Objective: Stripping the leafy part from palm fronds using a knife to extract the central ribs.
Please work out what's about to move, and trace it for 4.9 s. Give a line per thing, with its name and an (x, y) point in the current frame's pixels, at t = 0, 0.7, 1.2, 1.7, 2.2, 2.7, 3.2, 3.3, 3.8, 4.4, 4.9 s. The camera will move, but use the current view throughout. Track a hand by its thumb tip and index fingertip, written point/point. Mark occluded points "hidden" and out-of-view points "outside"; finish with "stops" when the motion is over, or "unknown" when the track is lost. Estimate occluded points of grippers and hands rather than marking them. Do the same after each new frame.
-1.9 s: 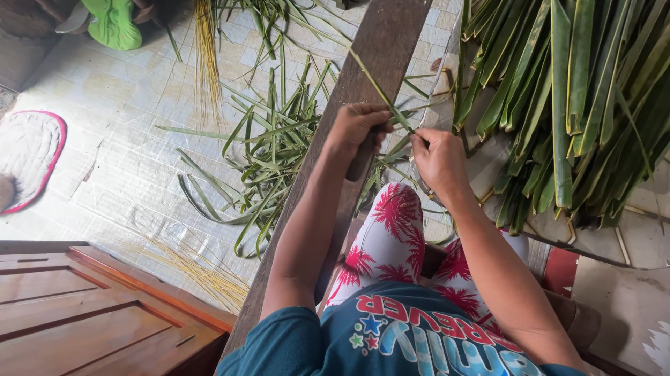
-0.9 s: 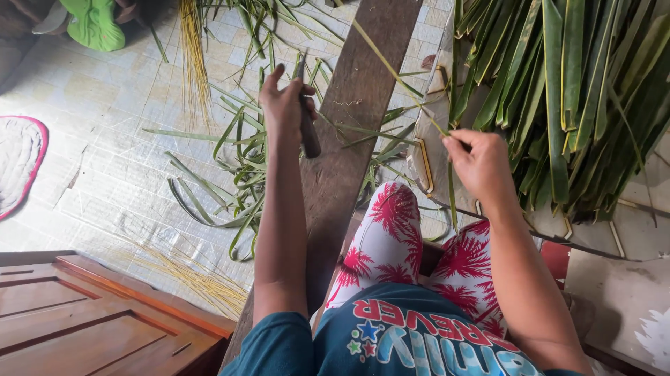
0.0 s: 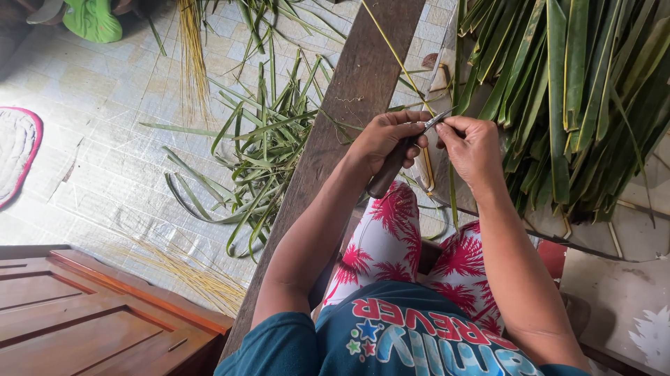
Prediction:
wooden-handled knife: (402, 149) (387, 140) (341, 120) (389, 145) (398, 149) (393, 148) (355, 123) (348, 119) (282, 106) (397, 141) (396, 143)
palm leaflet rib: (426, 104) (419, 116) (399, 125) (421, 99) (422, 113) (418, 118) (400, 117) (398, 118) (405, 105) (422, 105) (418, 109)
left hand: (422, 125)/(430, 116) (408, 119)/(414, 113) (350, 90)/(355, 84) (404, 111)/(409, 101) (420, 126)/(426, 120) (414, 128)/(421, 121) (368, 98)/(372, 90) (361, 95)/(366, 85) (279, 82)/(278, 72) (414, 119)/(420, 110) (414, 123)/(418, 117)
right hand: (438, 124)/(432, 129) (434, 138)/(428, 139) (440, 170)/(437, 159) (445, 132)/(441, 126) (433, 131)/(432, 127) (431, 138)/(429, 134) (426, 150)/(423, 147) (427, 152)/(424, 149) (452, 160)/(452, 151) (438, 125)/(439, 118) (431, 131)/(433, 124)

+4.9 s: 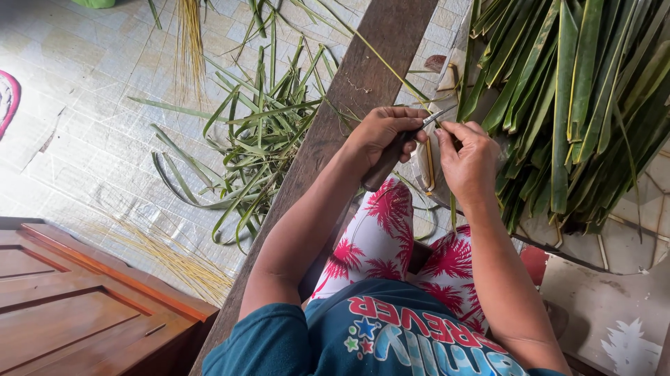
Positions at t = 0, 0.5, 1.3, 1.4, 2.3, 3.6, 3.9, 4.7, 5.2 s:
wooden-handled knife: (401, 140) (379, 126) (374, 129) (400, 141) (330, 93) (392, 143) (376, 130) (391, 140) (394, 136)
palm leaflet rib: (427, 108) (420, 113) (428, 106) (431, 105) (417, 119) (425, 115) (416, 115) (431, 96) (430, 113)
left hand: (421, 121)/(426, 115) (400, 103)/(405, 96) (390, 96)/(395, 88) (421, 118)/(428, 110) (338, 67)/(342, 58) (416, 124)/(419, 118) (397, 107)/(400, 103) (412, 111)/(417, 101) (417, 115)/(423, 109)
right hand: (439, 130)/(441, 124) (442, 145)/(444, 136) (453, 139)/(453, 130) (450, 135)/(454, 125) (457, 164)/(457, 156) (441, 138)/(435, 141) (439, 147)/(436, 145) (448, 133)/(450, 126) (439, 134)/(444, 124)

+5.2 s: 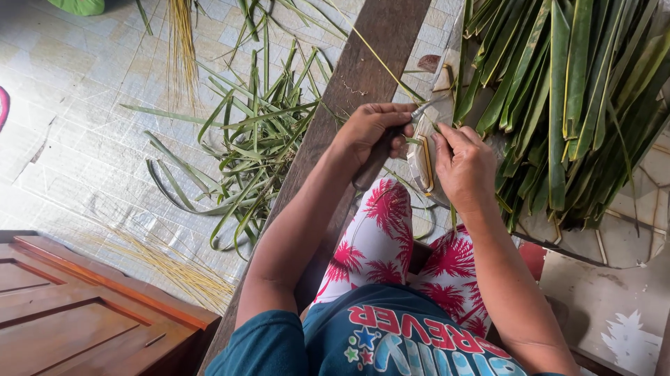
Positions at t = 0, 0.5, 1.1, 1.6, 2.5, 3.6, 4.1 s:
wooden-handled knife: (389, 138) (343, 119) (390, 140) (385, 141) (300, 95) (370, 135) (332, 112)
palm leaflet rib: (424, 115) (409, 119) (417, 104) (413, 110) (395, 132) (411, 118) (423, 107)
left hand: (411, 117)/(417, 110) (359, 89)/(365, 79) (409, 119)/(417, 107) (408, 120)/(413, 115) (299, 67)/(304, 59) (390, 109)/(397, 104) (339, 78)/(346, 66)
right hand: (434, 135)/(438, 125) (443, 159)/(444, 145) (433, 124)/(426, 129) (428, 130)/(422, 134) (447, 179)/(440, 173) (433, 144)/(425, 153) (438, 150)/(425, 143)

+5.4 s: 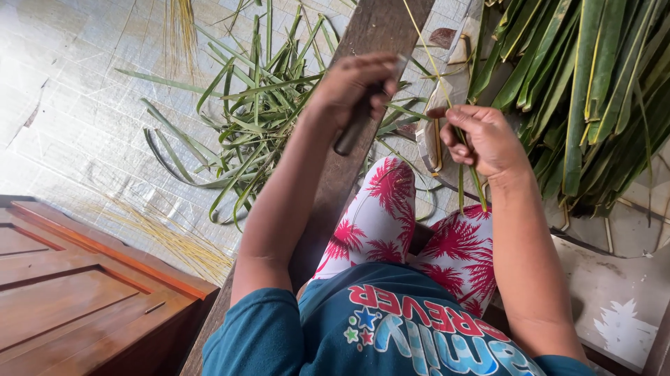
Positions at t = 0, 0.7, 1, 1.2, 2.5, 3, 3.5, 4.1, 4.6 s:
wooden-handled knife: (367, 102) (371, 102) (328, 66) (383, 116) (324, 72) (318, 73) (327, 82) (380, 92) (357, 86)
palm leaflet rib: (438, 75) (421, 90) (403, 93) (432, 74) (430, 103) (510, 122) (616, 147) (499, 138) (452, 121)
left hand: (387, 70)/(395, 57) (394, 76)/(400, 71) (329, 31)/(330, 16) (409, 86)/(419, 77) (338, 42)/(332, 37) (321, 40)/(320, 41) (333, 42)/(331, 41) (405, 56)/(404, 61) (381, 49)/(376, 59)
right hand: (450, 113)/(439, 122) (442, 135)/(434, 149) (444, 150)/(434, 167) (450, 119)/(448, 139) (517, 196)/(502, 185) unknown

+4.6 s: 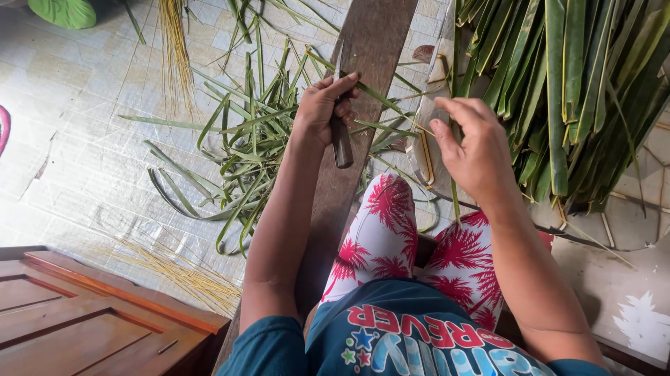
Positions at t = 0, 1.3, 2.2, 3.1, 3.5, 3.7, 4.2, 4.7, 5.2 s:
wooden-handled knife: (338, 110) (357, 131) (319, 118) (310, 120) (306, 117) (300, 116) (281, 107) (364, 119) (341, 117)
palm leaflet rib: (431, 133) (397, 115) (395, 143) (401, 148) (401, 151) (401, 153) (410, 116) (392, 98) (389, 112)
left hand: (356, 75)/(353, 83) (375, 112)/(379, 105) (329, 95)/(321, 66) (316, 95)/(308, 69) (315, 91)/(312, 77) (313, 90)/(312, 81) (281, 83)/(275, 75) (378, 96)/(385, 87) (358, 93)/(363, 90)
right hand: (431, 125)/(432, 107) (400, 123)/(393, 121) (404, 152)/(396, 150) (407, 155)/(400, 155) (410, 158)/(402, 159) (410, 161)/(402, 163) (419, 129)/(415, 128) (396, 102)/(391, 103) (398, 125)/(390, 124)

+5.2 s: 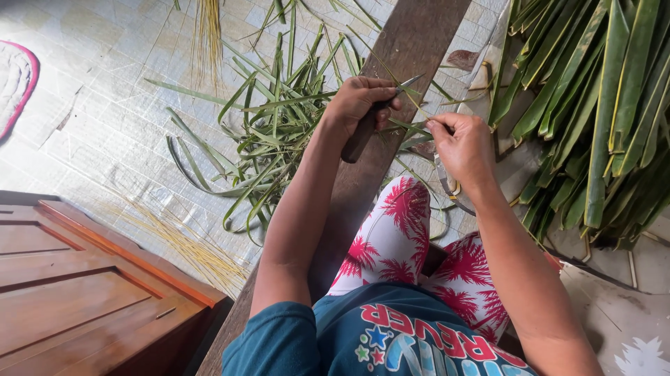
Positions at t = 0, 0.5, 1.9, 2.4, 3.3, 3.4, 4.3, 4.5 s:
wooden-handled knife: (374, 113) (330, 98) (404, 131) (364, 109) (416, 132) (420, 138) (374, 109) (365, 110)
palm leaflet rib: (425, 115) (422, 137) (440, 120) (443, 139) (461, 116) (460, 119) (452, 147) (455, 154)
left hand: (396, 91)/(401, 88) (347, 76)/(350, 73) (428, 114)/(430, 113) (383, 85)/(388, 78) (441, 118)/(444, 114) (448, 121)/(453, 115) (397, 90)/(397, 86) (387, 86)/(388, 81)
right hand: (432, 129)/(425, 127) (430, 149)/(426, 148) (444, 127)/(441, 126) (448, 147)/(443, 143) (466, 125)/(462, 118) (463, 123)/(460, 120) (457, 155)/(456, 148) (462, 164)/(460, 155)

